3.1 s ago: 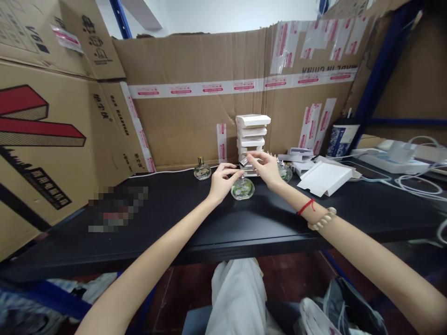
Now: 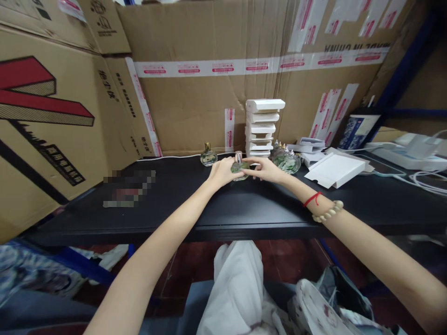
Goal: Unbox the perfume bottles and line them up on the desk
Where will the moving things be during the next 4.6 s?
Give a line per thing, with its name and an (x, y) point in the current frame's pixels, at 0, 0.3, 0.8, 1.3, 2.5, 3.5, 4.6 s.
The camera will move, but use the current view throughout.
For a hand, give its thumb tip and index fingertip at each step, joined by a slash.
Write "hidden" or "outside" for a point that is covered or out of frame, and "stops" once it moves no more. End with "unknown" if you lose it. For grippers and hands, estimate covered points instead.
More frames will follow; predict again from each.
round green glass perfume bottle: (239, 169) (223, 164) (212, 160) (205, 160) stops
silver perfume cap: (238, 157) (222, 152) (211, 150) (204, 149) stops
left hand: (246, 172)/(241, 162) (230, 165)/(221, 157) (219, 161)/(207, 149) (211, 159)/(204, 152) (211, 160)/(204, 150) (205, 161)/(200, 149) (216, 166)/(219, 171)
right hand: (244, 173)/(240, 160) (246, 181)/(241, 171) (243, 181)/(240, 177) (244, 181)/(241, 177) (245, 181)/(241, 177) (246, 180)/(243, 178) (282, 146)/(284, 152)

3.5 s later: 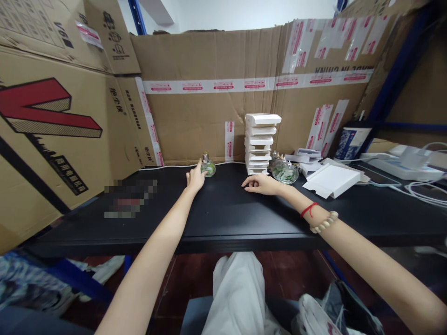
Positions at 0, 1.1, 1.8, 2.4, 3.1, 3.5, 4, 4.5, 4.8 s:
round green glass perfume bottle: (287, 173) (284, 173) (279, 175) (270, 178) (267, 181) (260, 181) (256, 178) (238, 178) (238, 178)
left hand: (206, 171)/(202, 159) (217, 176)/(220, 180) (219, 180)/(221, 183) (219, 180)/(221, 183) (219, 180)/(221, 183) (219, 180)/(221, 183) (219, 180)/(221, 183) (225, 171)/(224, 178) (237, 180)/(229, 178)
right hand: (246, 190)/(243, 188) (280, 157)/(282, 163) (277, 157)/(278, 164) (269, 158)/(268, 165) (262, 160)/(262, 174) (253, 173)/(263, 181) (252, 188)/(253, 177) (249, 184)/(245, 177) (251, 185)/(249, 184)

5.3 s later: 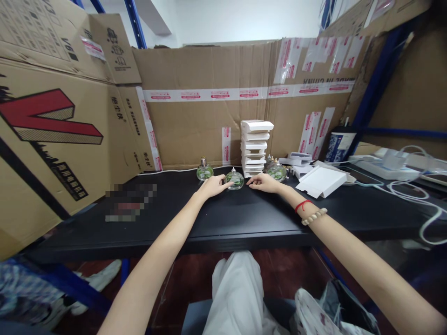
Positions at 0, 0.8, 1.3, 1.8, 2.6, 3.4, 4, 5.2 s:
small silver nozzle collar: hidden hidden hidden hidden (247, 167) (254, 181) (254, 181) (246, 170)
left hand: (233, 182)/(224, 186) (232, 187)/(224, 181) (231, 186)/(224, 180) (232, 188)/(223, 180) (237, 181)/(235, 173) (240, 182)/(236, 179) (237, 182)/(231, 183) (237, 180)/(237, 171)
right hand: (250, 186)/(247, 186) (279, 158)/(279, 151) unknown

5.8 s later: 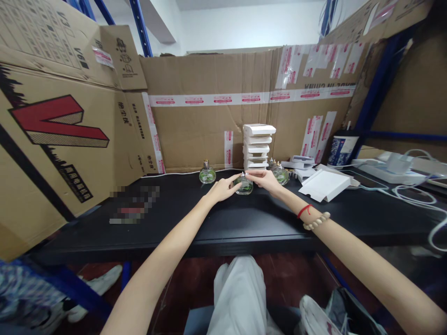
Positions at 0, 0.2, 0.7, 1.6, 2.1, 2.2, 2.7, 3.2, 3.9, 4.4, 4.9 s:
left hand: (242, 184)/(242, 174) (241, 185)/(241, 177) (242, 184)/(242, 177) (243, 188)/(241, 184) (243, 188)/(238, 190) (242, 187)/(236, 192) (245, 190)/(240, 184) (246, 191)/(238, 189) stops

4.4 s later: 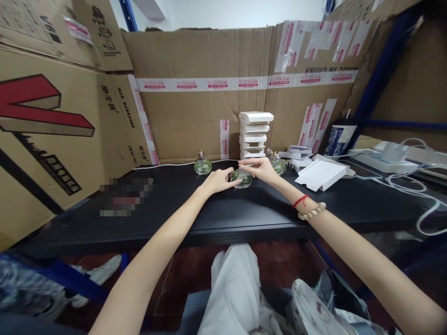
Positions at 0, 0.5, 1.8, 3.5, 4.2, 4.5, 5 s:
left hand: (242, 181)/(232, 180) (234, 173)/(231, 178) (231, 170)/(228, 176) (112, 185)/(83, 190) unknown
right hand: (241, 167)/(238, 164) (241, 169)/(240, 166) (283, 157)/(279, 154) (359, 131)/(359, 130) unknown

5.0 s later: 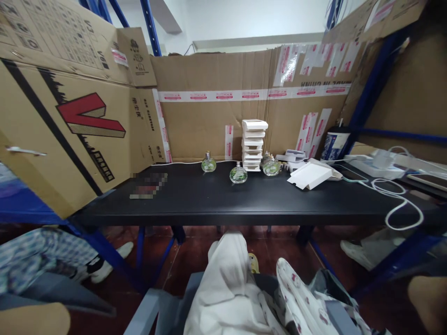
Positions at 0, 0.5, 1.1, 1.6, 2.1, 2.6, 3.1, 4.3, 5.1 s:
silver perfume cap: hidden hidden hidden (273, 149) (241, 156) (239, 158) (240, 158) (244, 154) (239, 158)

